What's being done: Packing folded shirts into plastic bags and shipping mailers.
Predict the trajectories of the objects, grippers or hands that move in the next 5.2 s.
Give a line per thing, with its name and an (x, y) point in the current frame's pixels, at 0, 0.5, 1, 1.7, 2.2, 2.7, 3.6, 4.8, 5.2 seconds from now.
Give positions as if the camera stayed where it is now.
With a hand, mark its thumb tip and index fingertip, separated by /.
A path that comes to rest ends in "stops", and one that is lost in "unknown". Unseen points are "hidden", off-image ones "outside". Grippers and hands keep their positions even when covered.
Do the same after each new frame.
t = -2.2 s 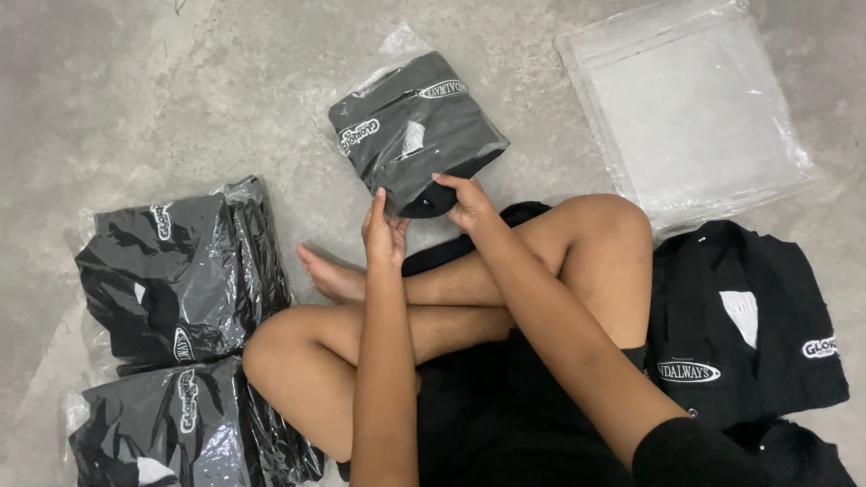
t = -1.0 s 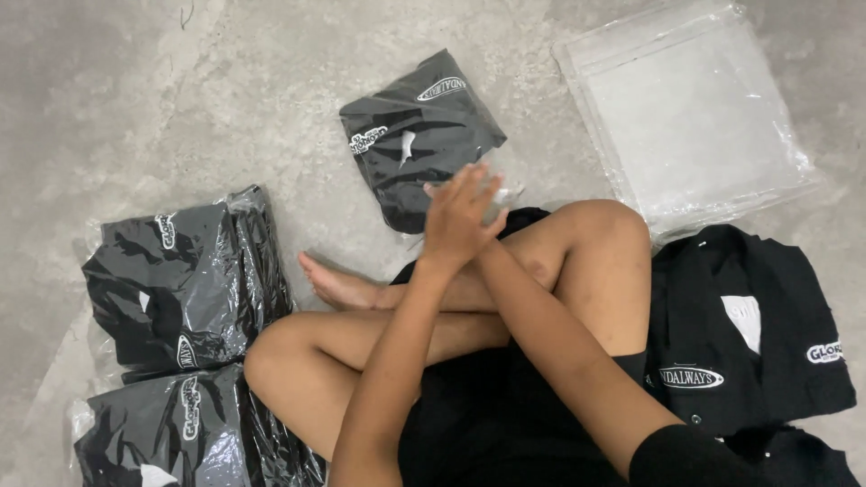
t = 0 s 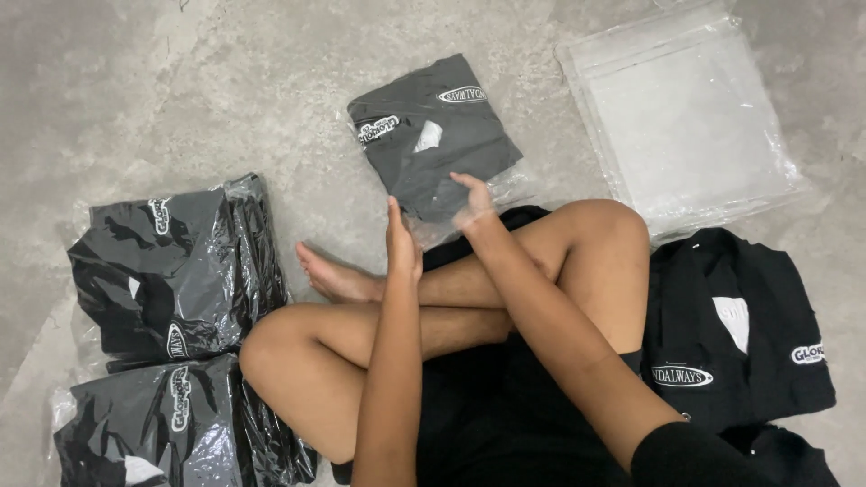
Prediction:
folded black shirt in clear plastic bag: (433, 138) (441, 138) (411, 177) (418, 159) (409, 149) (421, 140) (424, 143) (457, 123) (571, 70)
left hand: (392, 172)/(397, 186) (409, 192)/(418, 196) (308, 189)/(341, 192) (380, 190)/(335, 196) (475, 204)/(472, 194) (389, 200)/(368, 205) (421, 216)/(381, 193) (384, 203)/(370, 206) (387, 203)/(381, 204)
right hand: (451, 169)/(443, 172) (457, 169)/(452, 169) (455, 191)/(448, 197) (449, 187)/(447, 178) (453, 174)/(446, 172) (473, 184)/(475, 192) (478, 162)/(501, 146) (504, 135)/(509, 116) (534, 116)/(542, 78)

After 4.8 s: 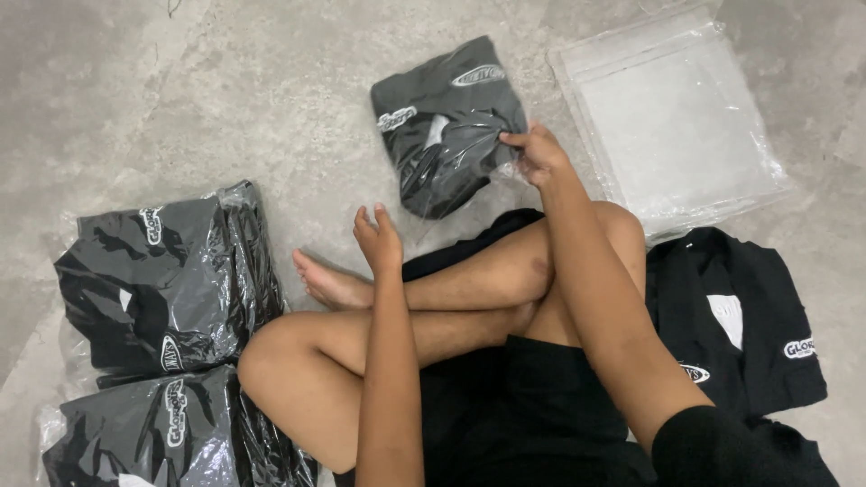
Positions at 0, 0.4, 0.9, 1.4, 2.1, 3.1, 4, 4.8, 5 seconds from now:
folded black shirt in clear plastic bag: (448, 126) (560, 72) (480, 132) (421, 126) (402, 126) (401, 120) stops
left hand: (376, 206)/(362, 209) (380, 206)/(373, 207) (412, 212)/(393, 206) (407, 221)/(378, 203) (434, 200)/(428, 202) (425, 207)/(426, 184) (422, 202)/(417, 206) stops
right hand: (494, 136)/(499, 118) (524, 117)/(531, 80) (505, 149)/(536, 119) (483, 163)/(487, 121) (463, 176)/(470, 143) (457, 198)/(443, 163) (457, 198)/(451, 176) (462, 184)/(457, 173) (456, 188)/(455, 184)

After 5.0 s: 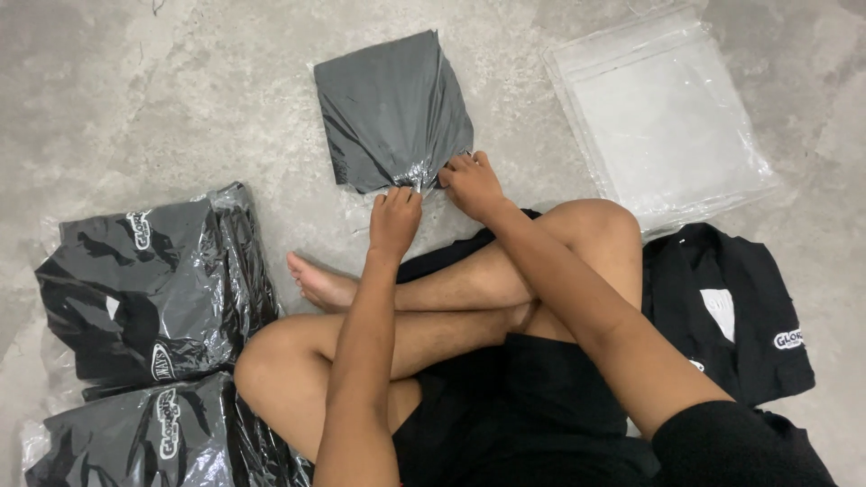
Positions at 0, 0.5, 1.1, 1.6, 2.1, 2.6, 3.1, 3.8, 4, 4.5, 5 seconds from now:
left hand: (415, 201)/(413, 208) (396, 198)/(396, 189) (406, 199)/(405, 191) (417, 209)/(418, 190) (417, 211)/(418, 186) (420, 209)/(419, 188) (428, 202)/(423, 209) (421, 199)/(420, 202) (420, 199)/(419, 202) (420, 197)/(417, 196) (397, 206)/(394, 205)
right hand: (449, 186)/(449, 183) (447, 190)/(439, 172) (438, 199)/(436, 183) (443, 206)/(439, 201) (435, 198)/(432, 193) (437, 193)/(433, 188) (436, 204)/(440, 203) (440, 199)/(443, 198) (441, 194)/(445, 196) (440, 192)/(451, 187) (456, 215)/(462, 194)

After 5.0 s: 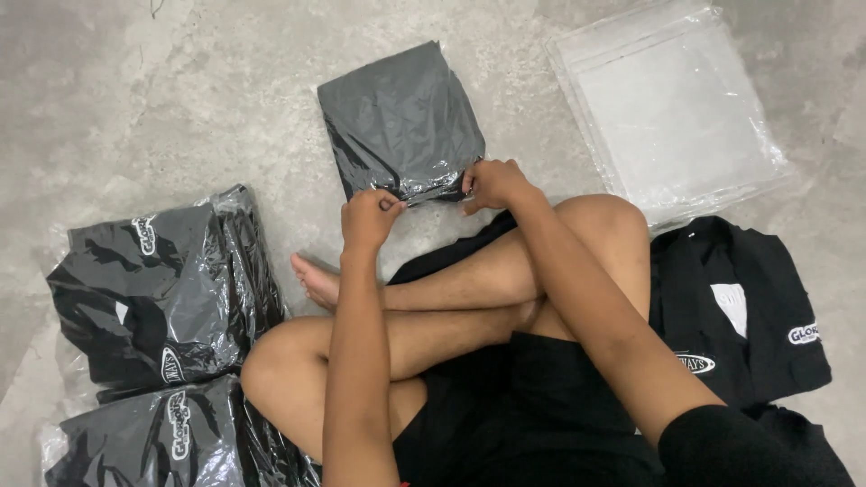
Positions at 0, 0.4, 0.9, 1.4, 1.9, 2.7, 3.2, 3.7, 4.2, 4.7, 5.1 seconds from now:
left hand: (401, 205)/(398, 204) (399, 202)/(395, 205) (397, 197)/(394, 202) (396, 196)/(394, 201) (395, 192)/(392, 200) (393, 206)/(392, 209) (393, 196)/(388, 201) (393, 196)/(390, 193) (437, 208)/(443, 184) (421, 209)/(423, 187) (413, 210)/(401, 204)
right hand: (461, 213)/(467, 191) (454, 193)/(457, 189) (453, 197)/(454, 196) (451, 189)/(454, 191) (477, 196)/(476, 195) (476, 188)/(476, 185) (474, 172)/(475, 172) (467, 173)/(480, 161) (464, 168)/(477, 153) (450, 189)/(449, 186) (451, 192)/(453, 186)

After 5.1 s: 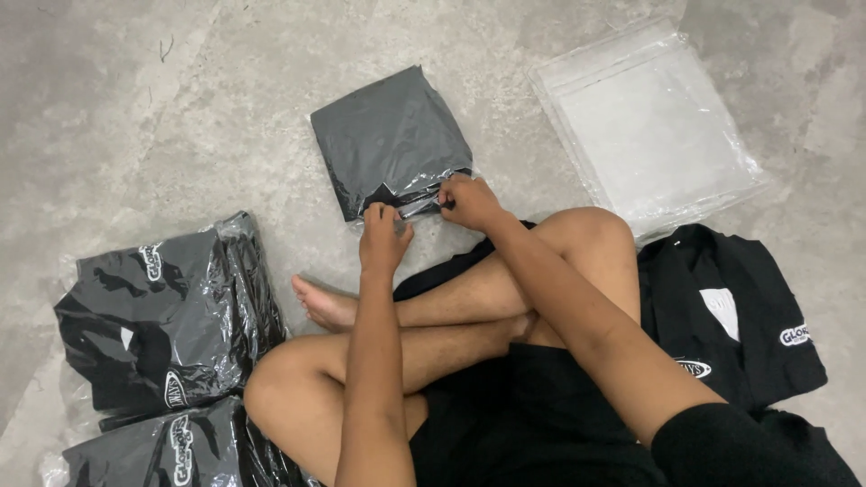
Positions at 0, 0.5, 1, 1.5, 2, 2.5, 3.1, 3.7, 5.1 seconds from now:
folded black shirt in clear plastic bag: (391, 145) (391, 144) (388, 140) (386, 144) (392, 154) (394, 158) (399, 158) (397, 187) (413, 189)
left hand: (408, 228)/(396, 224) (407, 228)/(395, 216) (407, 227)/(397, 209) (418, 223)/(413, 201) (411, 217)/(406, 211) (410, 227)/(401, 223) (321, 201)/(318, 192) (330, 223)/(325, 236) (389, 218)/(358, 198)
right hand: (443, 211)/(445, 204) (444, 217)/(447, 198) (449, 200)/(441, 185) (447, 196)/(441, 191) (439, 203)/(438, 199) (441, 230)/(433, 203) (442, 197)/(425, 182) (451, 168)/(469, 172) (422, 200)/(430, 171)

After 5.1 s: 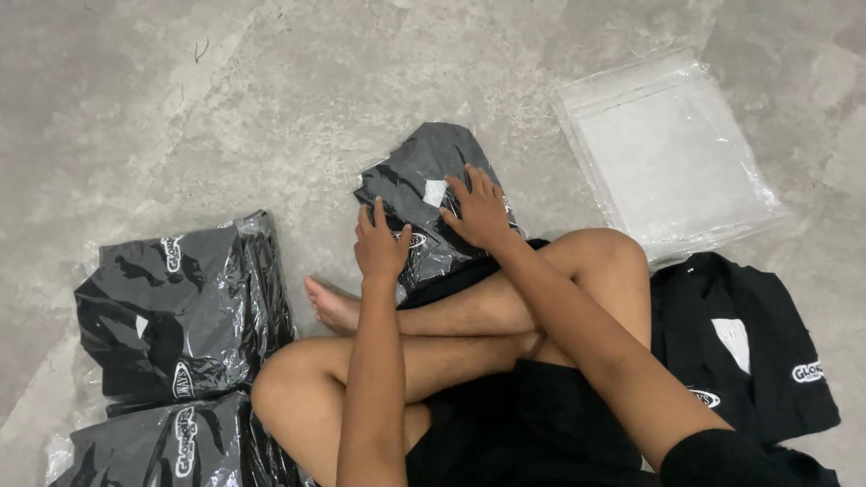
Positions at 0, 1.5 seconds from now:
folded black shirt in clear plastic bag: (433, 200) (101, 356)
left hand: (407, 227)/(379, 205) (176, 398)/(109, 426)
right hand: (441, 211)/(450, 183) (187, 284)/(162, 242)

